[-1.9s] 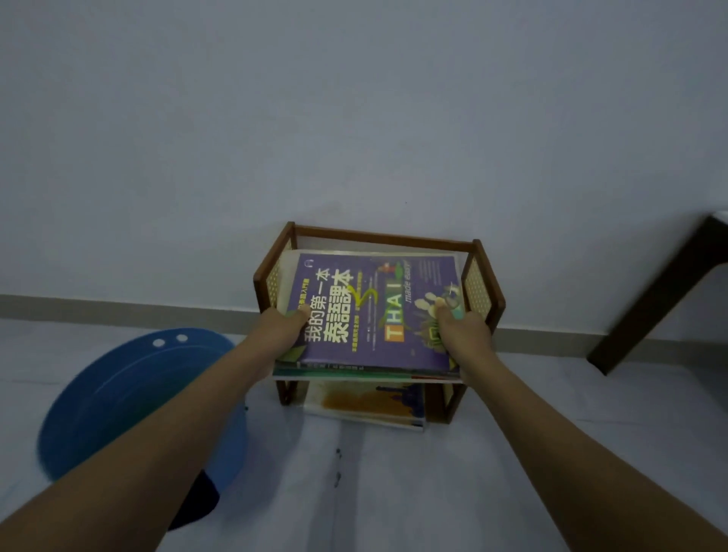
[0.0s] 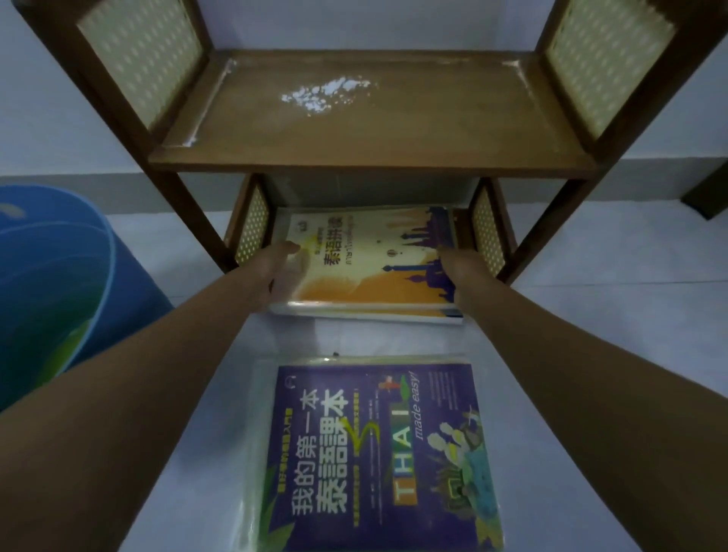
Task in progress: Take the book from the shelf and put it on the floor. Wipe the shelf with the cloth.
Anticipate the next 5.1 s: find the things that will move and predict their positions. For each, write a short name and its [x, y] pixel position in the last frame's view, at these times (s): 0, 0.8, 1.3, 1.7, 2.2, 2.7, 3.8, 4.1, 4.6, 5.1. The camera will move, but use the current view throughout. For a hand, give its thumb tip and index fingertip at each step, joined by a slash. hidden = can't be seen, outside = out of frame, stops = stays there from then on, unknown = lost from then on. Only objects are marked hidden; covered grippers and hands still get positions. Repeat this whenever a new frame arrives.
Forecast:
yellow book in plastic sleeve: [364, 259] [378, 436] [382, 419] stops
left hand: [306, 253]/[313, 265] [294, 471]/[276, 472] outside outside outside outside outside outside outside outside
right hand: [436, 245]/[436, 254] [470, 436]/[503, 434] outside outside outside [164, 139]/[174, 78] [485, 73]/[497, 47] [248, 89]/[241, 46] [513, 66]/[510, 12] [451, 17]/outside

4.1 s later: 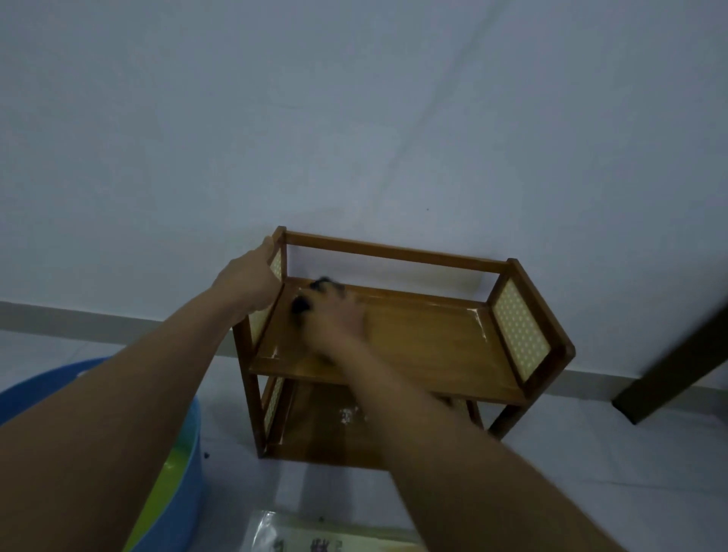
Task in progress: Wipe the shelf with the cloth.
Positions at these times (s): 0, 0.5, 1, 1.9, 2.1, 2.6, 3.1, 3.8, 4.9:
dark blue cloth: [315, 300] [458, 333] [419, 262] [420, 421] [378, 418] [425, 398] [330, 434] [410, 411] [372, 441]
left hand: [261, 280]/[266, 230] [263, 279]/[268, 229] [264, 275]/[272, 227] [281, 373]/[274, 360] [275, 389]/[274, 381] [269, 398]/[260, 378] [268, 400]/[263, 381] [267, 402]/[262, 383] [280, 450]/[257, 429]
right hand: [307, 320]/[308, 291] [467, 341]/[466, 309] [433, 302]/[413, 262] [428, 444]/[415, 408] [374, 438]/[370, 411] [416, 409]/[428, 391] [347, 443]/[341, 418] [403, 426]/[404, 407] [369, 458]/[368, 423]

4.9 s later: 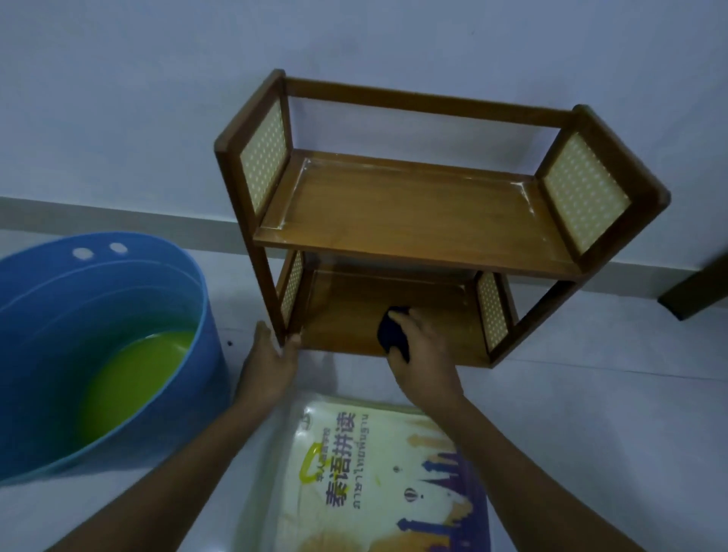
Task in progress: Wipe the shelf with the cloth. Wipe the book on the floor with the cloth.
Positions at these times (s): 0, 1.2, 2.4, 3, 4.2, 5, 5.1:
yellow book in plastic sleeve: [381, 484] [381, 484] [381, 484] [381, 484] [381, 484] [397, 449] [392, 475]
dark blue cloth: [395, 331] [328, 451] [325, 454] outside [546, 523] outside outside
left hand: [297, 332]/[272, 313] [282, 424]/[318, 418] [283, 437]/[328, 444] [279, 441]/[331, 455] outside/[395, 512] [331, 416]/[335, 447] [327, 446]/[322, 478]
right hand: [393, 341]/[391, 308] [336, 466]/[320, 415] [316, 461]/[306, 413] outside/[301, 546] [512, 509]/[524, 472] [470, 412]/[453, 415] [449, 430]/[444, 431]

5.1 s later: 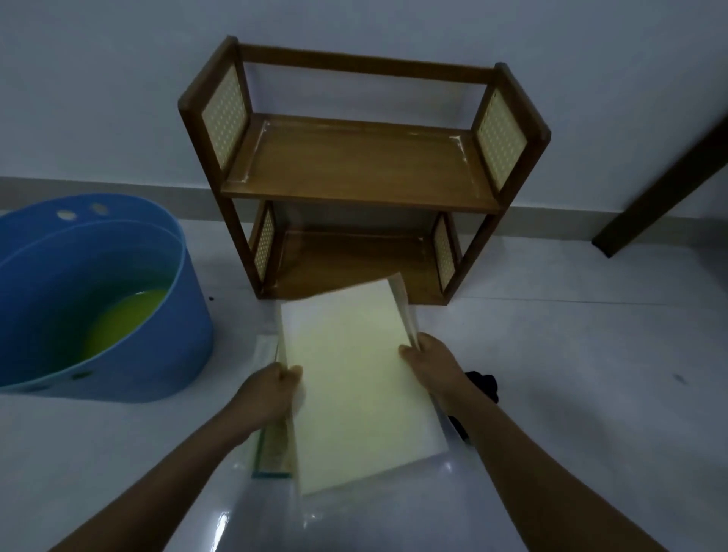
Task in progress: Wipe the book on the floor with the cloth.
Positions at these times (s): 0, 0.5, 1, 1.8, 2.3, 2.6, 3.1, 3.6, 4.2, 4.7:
yellow book in plastic sleeve: [358, 387] [354, 391] [354, 391] [354, 391] [354, 391] [378, 320] [342, 308] [546, 355] [533, 382] [533, 382]
dark blue cloth: [478, 396] [463, 383] [324, 438] [347, 432] [456, 399] [466, 420] [466, 420] [466, 420] [466, 420] [468, 378]
left hand: [301, 362]/[298, 386] [325, 426]/[290, 341] [316, 446]/[286, 347] [318, 447]/[281, 347] [313, 467]/[359, 431] [349, 330]/[357, 306] [291, 329]/[286, 312] [486, 352]/[474, 336] [471, 373]/[461, 355] [309, 469]/[283, 359]
right hand: [402, 345]/[399, 349] [466, 392]/[469, 367] [339, 471]/[316, 443] [358, 460]/[334, 437] [453, 417]/[444, 389] [415, 352]/[410, 321] [397, 316]/[396, 289] [590, 332]/[594, 302] [519, 372]/[526, 324] [480, 369]/[481, 362]

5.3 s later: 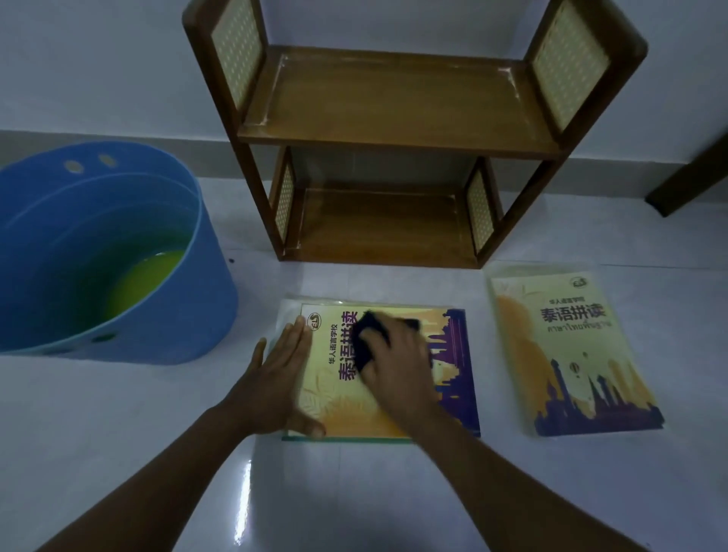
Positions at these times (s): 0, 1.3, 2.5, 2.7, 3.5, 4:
glossy yellow book: [381, 371] [390, 319] [380, 369] stops
dark blue cloth: [378, 339] [493, 393] [404, 358] [347, 399] [364, 336] [485, 380]
left hand: [332, 434]/[303, 325] [373, 328]/[381, 315] [344, 413]/[320, 321] [330, 400]/[319, 319] [332, 414]/[324, 317] [325, 471]/[355, 362]
right hand: [371, 365]/[367, 335] [478, 336]/[483, 292] [410, 393]/[401, 350] [360, 435]/[333, 403] [369, 369]/[357, 335] [486, 417]/[490, 383]

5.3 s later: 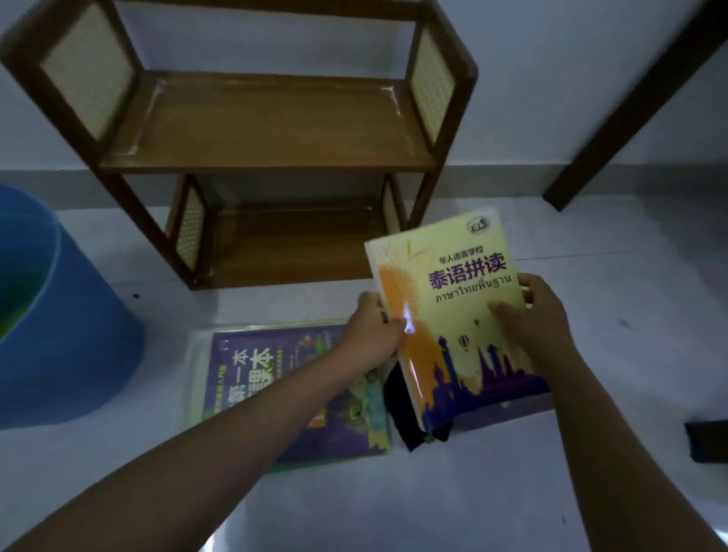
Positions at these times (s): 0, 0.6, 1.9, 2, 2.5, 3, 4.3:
glossy yellow book: [457, 319] [496, 344] stops
dark blue cloth: [409, 412] [409, 412] [280, 326] [285, 333] [412, 367] stops
left hand: [405, 314]/[389, 306] [375, 318]/[360, 290] [253, 465]/[207, 373] [252, 461]/[206, 370] [285, 471]/[276, 390] [306, 445]/[292, 395] [245, 389]/[232, 341]
right hand: [493, 298]/[504, 279] [458, 348]/[463, 313] [274, 349]/[258, 318] [278, 360]/[265, 327] [406, 399]/[410, 361] [380, 377]/[387, 372] [414, 381]/[409, 350]

